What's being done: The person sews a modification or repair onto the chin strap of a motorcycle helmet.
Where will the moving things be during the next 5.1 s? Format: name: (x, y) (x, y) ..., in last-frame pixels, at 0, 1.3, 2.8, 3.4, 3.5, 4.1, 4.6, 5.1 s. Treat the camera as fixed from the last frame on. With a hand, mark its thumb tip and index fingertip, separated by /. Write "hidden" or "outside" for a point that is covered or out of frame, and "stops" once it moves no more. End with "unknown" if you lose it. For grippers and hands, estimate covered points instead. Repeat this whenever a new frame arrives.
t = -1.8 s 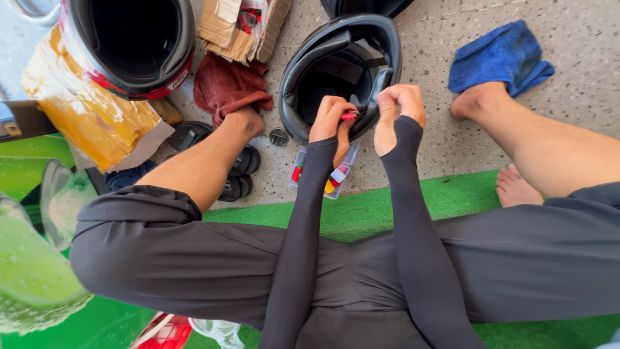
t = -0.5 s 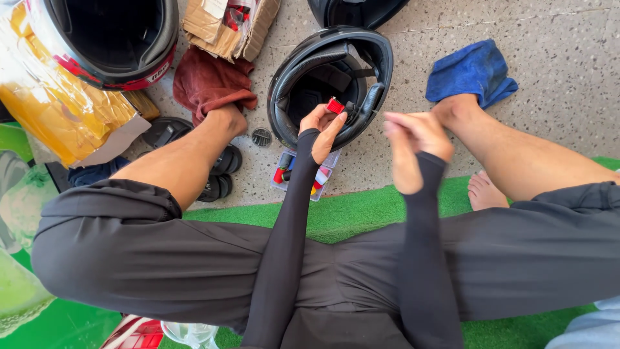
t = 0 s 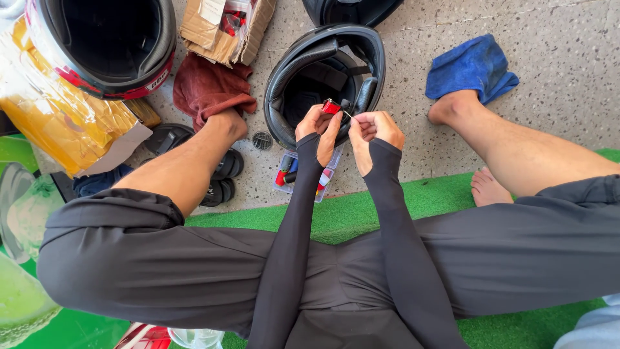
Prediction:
black motorcycle helmet with red-buckled chin strap: (324, 85) (327, 86) (335, 93) stops
sewing needle with thread: (349, 115) (346, 118) hidden hidden hidden (357, 120) (367, 121) (377, 122)
left hand: (339, 114)/(335, 108) (336, 120)/(334, 115) (340, 133)/(350, 123) (342, 125)/(346, 120) (342, 126)/(347, 121) (341, 131)/(349, 123) stops
right hand: (351, 120)/(358, 121) (345, 122)/(351, 118) (361, 120)/(358, 120) (399, 104)/(396, 128) (405, 103)/(398, 122) (370, 117)/(362, 117) (360, 126)/(361, 123) (390, 110)/(385, 114)

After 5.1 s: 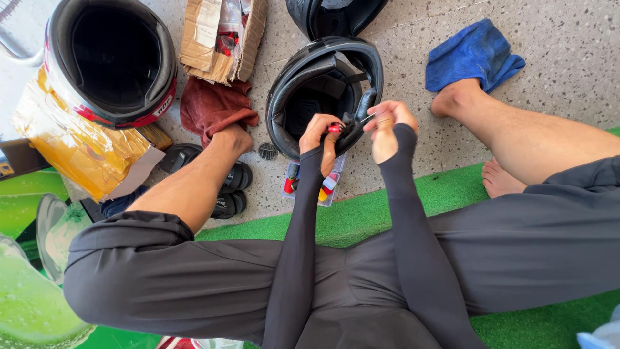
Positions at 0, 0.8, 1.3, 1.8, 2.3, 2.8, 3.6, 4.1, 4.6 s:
black motorcycle helmet with red-buckled chin strap: (324, 96) (317, 97) (317, 94) (316, 95) (312, 91) stops
sewing needle with thread: (367, 118) (430, 96) (427, 108) (454, 123) (470, 130) (398, 122) (336, 115) stops
left hand: (335, 129)/(338, 125) (327, 124)/(326, 121) (330, 120)/(329, 118) (331, 120)/(333, 119) (319, 116)/(319, 116) (326, 116)/(325, 112) (330, 115)/(326, 110) (328, 116)/(323, 111) (329, 119)/(323, 114)
right hand: (379, 105)/(375, 109) (425, 98)/(432, 77) (446, 129)/(459, 104) (440, 135)/(449, 120) (443, 134)/(452, 137) (370, 128)/(374, 125) (338, 118)/(343, 116) stops

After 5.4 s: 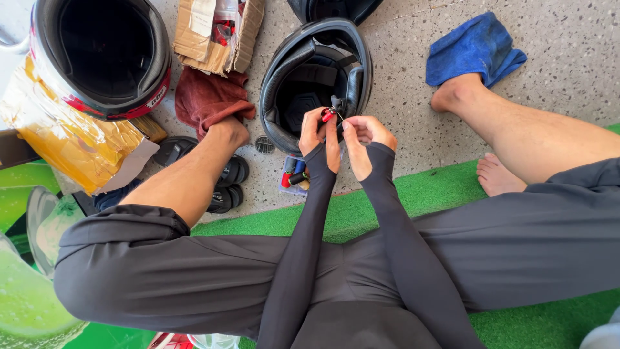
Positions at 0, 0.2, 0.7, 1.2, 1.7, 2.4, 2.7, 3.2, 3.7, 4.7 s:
sewing needle with thread: (340, 117) (340, 117) (371, 116) (419, 115) (501, 114) (481, 175) (496, 205) (396, 161) (342, 137) (342, 140)
left hand: (333, 117)/(330, 111) (334, 120)/(333, 113) (333, 121)/(336, 114) (337, 123)/(335, 114) (338, 120)/(339, 117) (350, 119)/(363, 129) (343, 127)/(345, 125) (343, 138)/(339, 134) (348, 142)/(348, 138) (349, 142)/(343, 133)
right hand: (346, 124)/(349, 121) (345, 120)/(347, 117) (349, 113)/(345, 110) (401, 85)/(398, 86) (494, 115)/(488, 122) (469, 176)/(466, 179) (481, 207)/(483, 206) (390, 144)/(392, 142) (351, 134)/(349, 115) (349, 137)/(353, 123)

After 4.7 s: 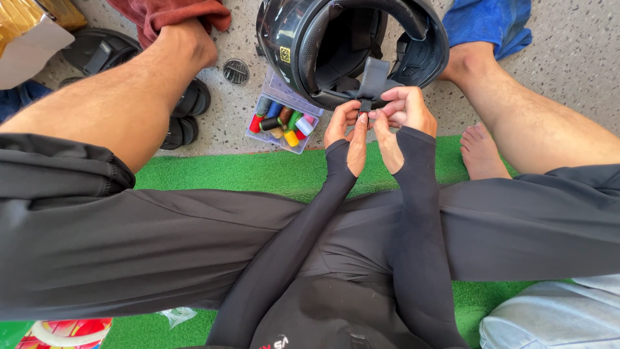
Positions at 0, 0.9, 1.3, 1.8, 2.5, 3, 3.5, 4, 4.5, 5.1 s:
black motorcycle helmet with red-buckled chin strap: (351, 47) (350, 47) (350, 45) (355, 44) (380, 47) (377, 48) (379, 38) (365, 27) (365, 27) (359, 32)
sewing needle with thread: (369, 112) hidden hidden hidden hidden hidden (415, 100) (535, 172) (551, 206) (607, 197)
left hand: (365, 116)/(359, 103) (363, 117)/(359, 103) (364, 118)/(359, 104) (352, 109)/(352, 99) (350, 102)/(357, 105) (350, 102)/(357, 105) (359, 86)/(354, 89) (341, 57)/(333, 49) (369, 73)/(354, 59) (361, 68)/(350, 61)
right hand: (378, 111)/(389, 96) (373, 111)/(386, 95) (374, 109)/(384, 96) (406, 99)/(411, 88) (366, 118)/(358, 114) (378, 110)/(372, 104) (432, 111)/(431, 110) (567, 177)/(552, 177) (565, 212)/(576, 204) (565, 189)/(574, 186)

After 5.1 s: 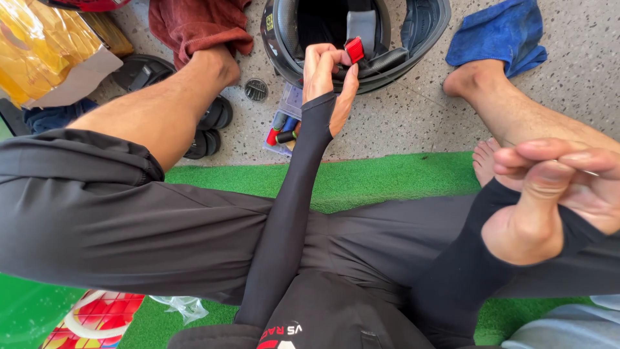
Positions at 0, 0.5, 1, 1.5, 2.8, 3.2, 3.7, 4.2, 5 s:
black motorcycle helmet with red-buckled chin strap: (353, 34) (352, 38) (350, 43) (347, 46) (352, 40) (354, 32) (369, 34) (371, 37) (383, 42)
sewing needle with thread: (585, 172) (558, 188) (435, 114) (368, 74) hidden hidden hidden hidden hidden
left hand: (356, 68)/(345, 61) (369, 76)/(359, 63) (356, 71)/(350, 63) (356, 70)/(352, 63) (367, 81)/(366, 67) (365, 85)/(369, 74) (365, 92)/(374, 87) (366, 96)/(375, 90) (372, 89)/(368, 89)
right hand: (542, 165)/(555, 164) (523, 169)/(536, 172) (506, 112)/(528, 116) (375, 83)/(384, 66) (378, 80)/(392, 71) (391, 80)/(379, 69) (386, 82)/(374, 72) (380, 87)/(373, 82) (394, 73)/(394, 73)

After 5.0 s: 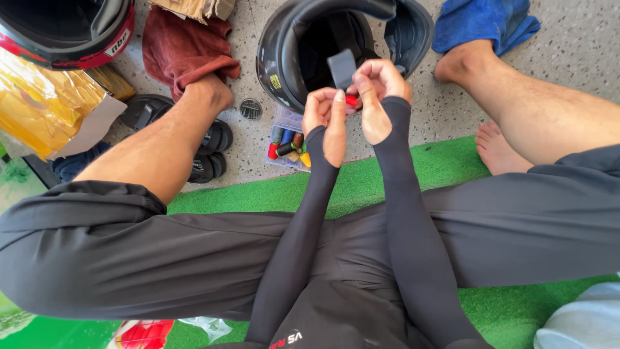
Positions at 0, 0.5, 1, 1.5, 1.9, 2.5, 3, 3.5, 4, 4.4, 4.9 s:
black motorcycle helmet with red-buckled chin strap: (342, 48) (330, 47) (329, 38) (316, 45) (321, 44) stops
sewing needle with thread: hidden hidden (443, 164) (456, 181) (401, 134) (354, 93) stops
left hand: (341, 96)/(338, 95) (342, 112)/(337, 93) (343, 99)/(346, 96) (324, 97)/(327, 94) (337, 91)/(339, 84) (344, 93)/(343, 84) (347, 95)/(345, 86) (346, 95)/(344, 87) (348, 96)/(342, 85) stops
right hand: (358, 76)/(359, 76) (442, 83)/(441, 84) (431, 161)/(437, 161) (438, 174)/(450, 170) (477, 132)/(496, 137) (366, 93)/(358, 84) (358, 94)/(365, 64) (357, 95)/(366, 68) (354, 96)/(362, 74) (355, 96)/(362, 76) (358, 95)/(370, 78)

